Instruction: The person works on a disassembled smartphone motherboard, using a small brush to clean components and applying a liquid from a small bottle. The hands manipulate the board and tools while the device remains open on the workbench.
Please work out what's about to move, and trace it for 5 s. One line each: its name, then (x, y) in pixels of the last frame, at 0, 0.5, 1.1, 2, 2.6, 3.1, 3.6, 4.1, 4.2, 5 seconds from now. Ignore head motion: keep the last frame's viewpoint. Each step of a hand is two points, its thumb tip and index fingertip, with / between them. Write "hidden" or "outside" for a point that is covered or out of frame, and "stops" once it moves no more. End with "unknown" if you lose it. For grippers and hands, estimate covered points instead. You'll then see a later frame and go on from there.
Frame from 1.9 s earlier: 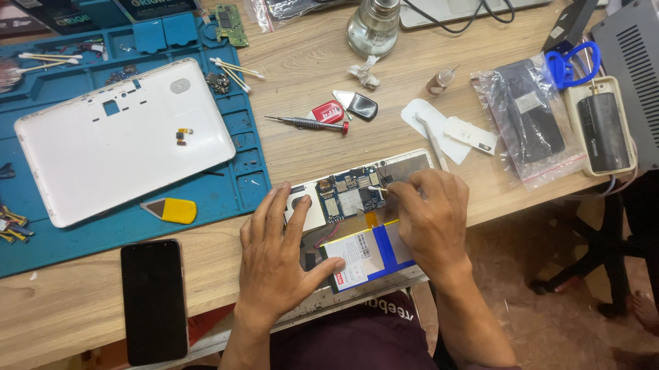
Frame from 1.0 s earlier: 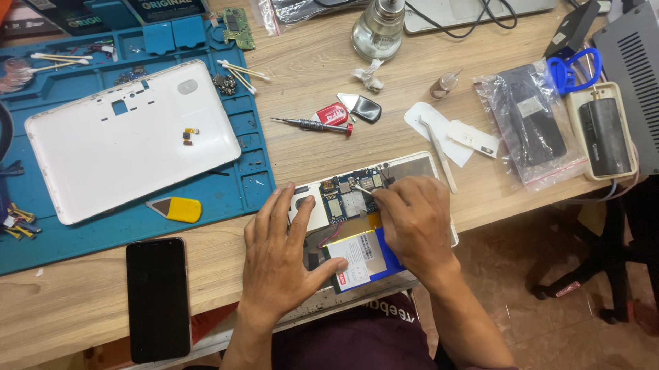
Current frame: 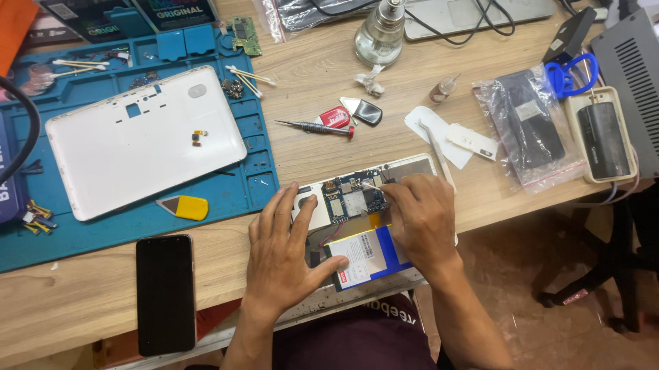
cotton swab: (374, 187) (371, 194) (362, 187) (360, 184) (362, 181) (363, 178) (362, 182) (366, 186) (365, 183) (359, 188)
right hand: (390, 192)/(386, 190) (385, 196)/(383, 196) (381, 183)/(378, 185) (383, 182)/(373, 182) (384, 177)/(371, 179) (387, 176)/(374, 179) (387, 178)/(374, 179) (388, 184)/(377, 184) (385, 182)/(376, 182) (382, 182)/(368, 183)

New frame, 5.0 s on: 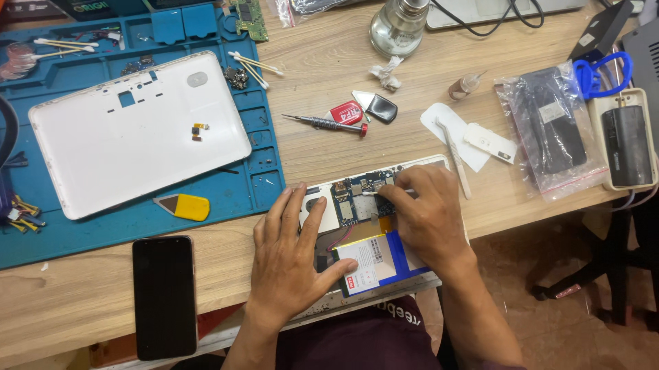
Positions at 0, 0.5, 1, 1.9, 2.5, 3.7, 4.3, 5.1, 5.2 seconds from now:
cotton swab: (374, 193) (365, 195) (350, 199) (355, 199) (357, 217) (354, 225) (389, 223) stops
small needle-tip bottle: (463, 87) (463, 87) (463, 87) (463, 87) (463, 87) (463, 87) (463, 87) (445, 92) (396, 128)
left hand: (356, 264)/(323, 203) (354, 264)/(322, 203) (354, 265)/(322, 203) (356, 265)/(323, 203) (355, 264)/(322, 204) (356, 265)/(323, 205) (363, 168)/(348, 177) (458, 110)/(457, 85) (417, 147)/(416, 116)
right hand: (399, 188)/(384, 188) (393, 187)/(376, 192) (376, 192)/(361, 197) (379, 193)/(366, 200) (374, 220)/(367, 223) (376, 219)/(366, 223) (406, 225)/(401, 224) (410, 223)/(403, 223) (405, 223)/(398, 220)

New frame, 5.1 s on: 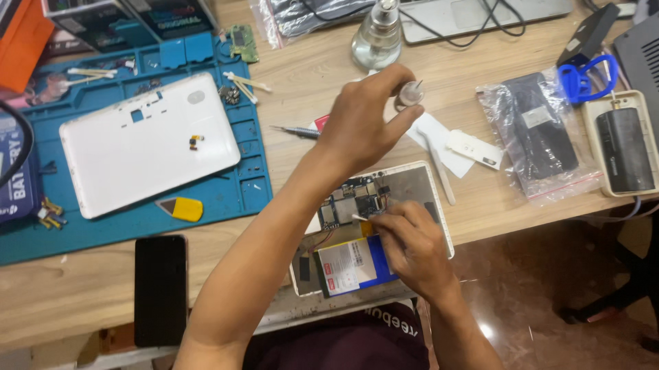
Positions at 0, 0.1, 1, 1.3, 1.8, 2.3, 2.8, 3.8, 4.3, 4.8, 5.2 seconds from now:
cotton swab: (362, 219) (359, 219) (340, 224) (339, 223) (339, 224) (333, 223) (327, 225) (319, 216) (315, 202) (321, 215) (321, 212)
small needle-tip bottle: (409, 97) (358, 131) (293, 231) (294, 231) (297, 231) (285, 230) (276, 227) stops
left hand: (414, 112)/(411, 89) (369, 147)/(365, 118) (299, 238)/(301, 219) (299, 238)/(302, 220) (301, 237)/(303, 220) (291, 238)/(286, 217) (275, 231)/(278, 205) (276, 234)/(277, 209) stops
right hand: (378, 222)/(370, 222) (373, 222)/(367, 219) (356, 225)/(349, 225) (355, 225)/(348, 224) (355, 226)/(347, 225) (349, 224)/(341, 227) (343, 224)/(335, 226) (335, 214)/(329, 215) (329, 201)/(323, 203) (336, 216)/(329, 218) (336, 215)/(331, 216)

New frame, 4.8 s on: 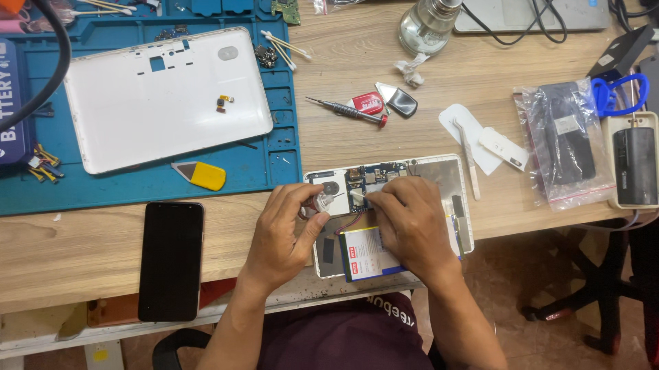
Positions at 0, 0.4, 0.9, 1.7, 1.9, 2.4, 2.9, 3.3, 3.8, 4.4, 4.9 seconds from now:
cotton swab: (360, 197) (360, 194) (359, 212) (366, 212) (366, 212) (373, 208) (371, 212) (370, 211) (373, 209) (369, 210) (366, 212)
right hand: (377, 200)/(369, 201) (376, 198)/(371, 199) (375, 213)/(369, 215) (385, 213)/(379, 214) (384, 212)/(379, 214) (388, 210)/(383, 211) (389, 211)/(384, 212) (388, 210)/(382, 212) stops

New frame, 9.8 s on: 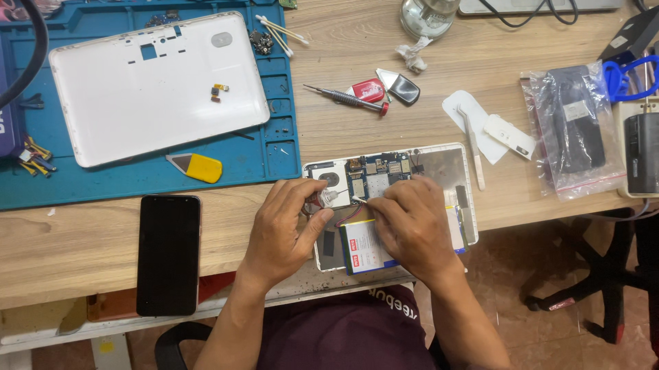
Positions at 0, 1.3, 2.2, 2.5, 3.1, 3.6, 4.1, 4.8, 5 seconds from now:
cotton swab: (361, 200) (365, 180) (372, 169) (372, 171) (372, 178) (384, 174) (374, 187) (375, 195) (377, 193)
right hand: (376, 206)/(371, 205) (382, 183)/(379, 182) (387, 177)/(382, 174) (388, 175)/(382, 174) (390, 182)/(385, 181) (403, 173)/(393, 175) (391, 190)/(384, 190) (391, 205)/(385, 201) (394, 202)/(386, 200)

